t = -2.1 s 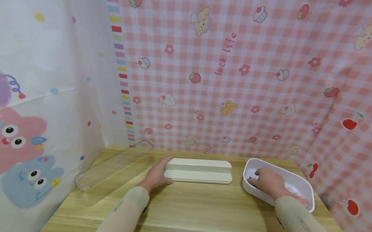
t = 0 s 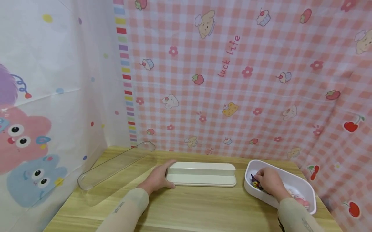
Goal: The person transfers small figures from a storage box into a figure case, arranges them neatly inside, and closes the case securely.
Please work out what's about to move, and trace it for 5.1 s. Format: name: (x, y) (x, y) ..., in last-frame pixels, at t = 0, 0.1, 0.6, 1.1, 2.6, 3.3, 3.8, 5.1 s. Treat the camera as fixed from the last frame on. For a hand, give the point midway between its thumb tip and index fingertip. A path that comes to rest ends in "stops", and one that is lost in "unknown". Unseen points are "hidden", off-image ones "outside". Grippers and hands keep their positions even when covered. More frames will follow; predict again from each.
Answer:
purple and yellow figure: (255, 180) (255, 180) (262, 182) (262, 182) (258, 170) (188, 169) (176, 173) (176, 172)
right hand: (252, 175) (252, 174) (258, 173) (254, 176) (251, 167) (187, 166) (175, 169) (173, 168)

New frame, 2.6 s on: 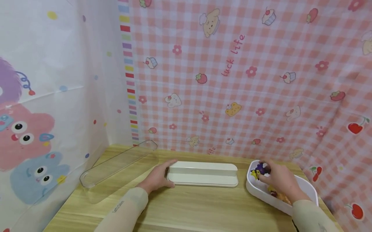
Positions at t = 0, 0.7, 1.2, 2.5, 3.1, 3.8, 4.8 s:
purple and yellow figure: (260, 170) (190, 168) (178, 172) stops
right hand: (254, 168) (189, 165) (177, 169) (175, 167) (175, 168) (254, 162) (262, 180)

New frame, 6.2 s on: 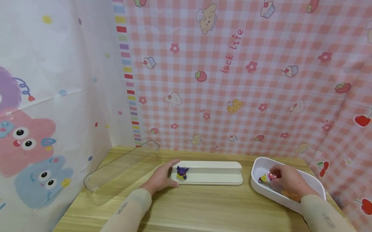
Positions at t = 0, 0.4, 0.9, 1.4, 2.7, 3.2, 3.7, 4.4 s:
red, pink and white figure: (268, 177) (265, 177) (265, 176) (264, 175) (253, 160) (214, 162) (196, 168) (195, 170)
right hand: (266, 175) (260, 174) (258, 172) (259, 172) (248, 158) (212, 160) (194, 166) (193, 167)

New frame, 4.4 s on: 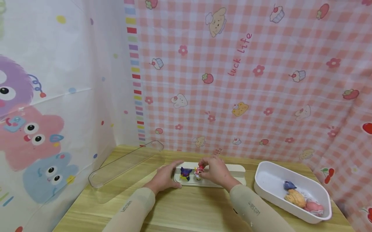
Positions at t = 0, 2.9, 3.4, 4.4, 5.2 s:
small dark blue figure: (289, 186) hidden hidden (281, 180) (278, 181)

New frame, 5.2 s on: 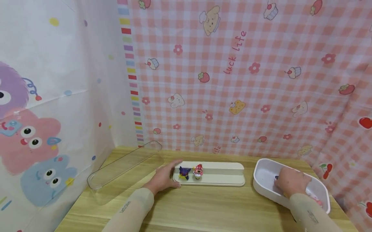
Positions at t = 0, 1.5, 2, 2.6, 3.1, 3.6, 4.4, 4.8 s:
small dark blue figure: (277, 179) (221, 172) (208, 175) stops
orange-haired figure: (292, 194) (292, 194) (292, 194) (292, 194) (292, 194) (294, 195) (280, 185) (274, 181)
right hand: (275, 180) (219, 170) (206, 173) (205, 173) (230, 165) (283, 185) unknown

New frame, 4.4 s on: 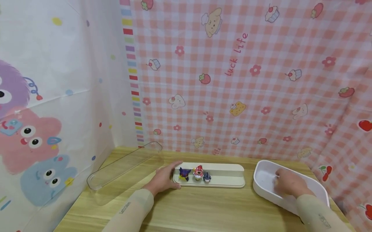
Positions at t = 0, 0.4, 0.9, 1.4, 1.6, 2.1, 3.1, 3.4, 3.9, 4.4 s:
orange-haired figure: (280, 187) (275, 183) (275, 178) (270, 179) (269, 178) (266, 176) (219, 173) stops

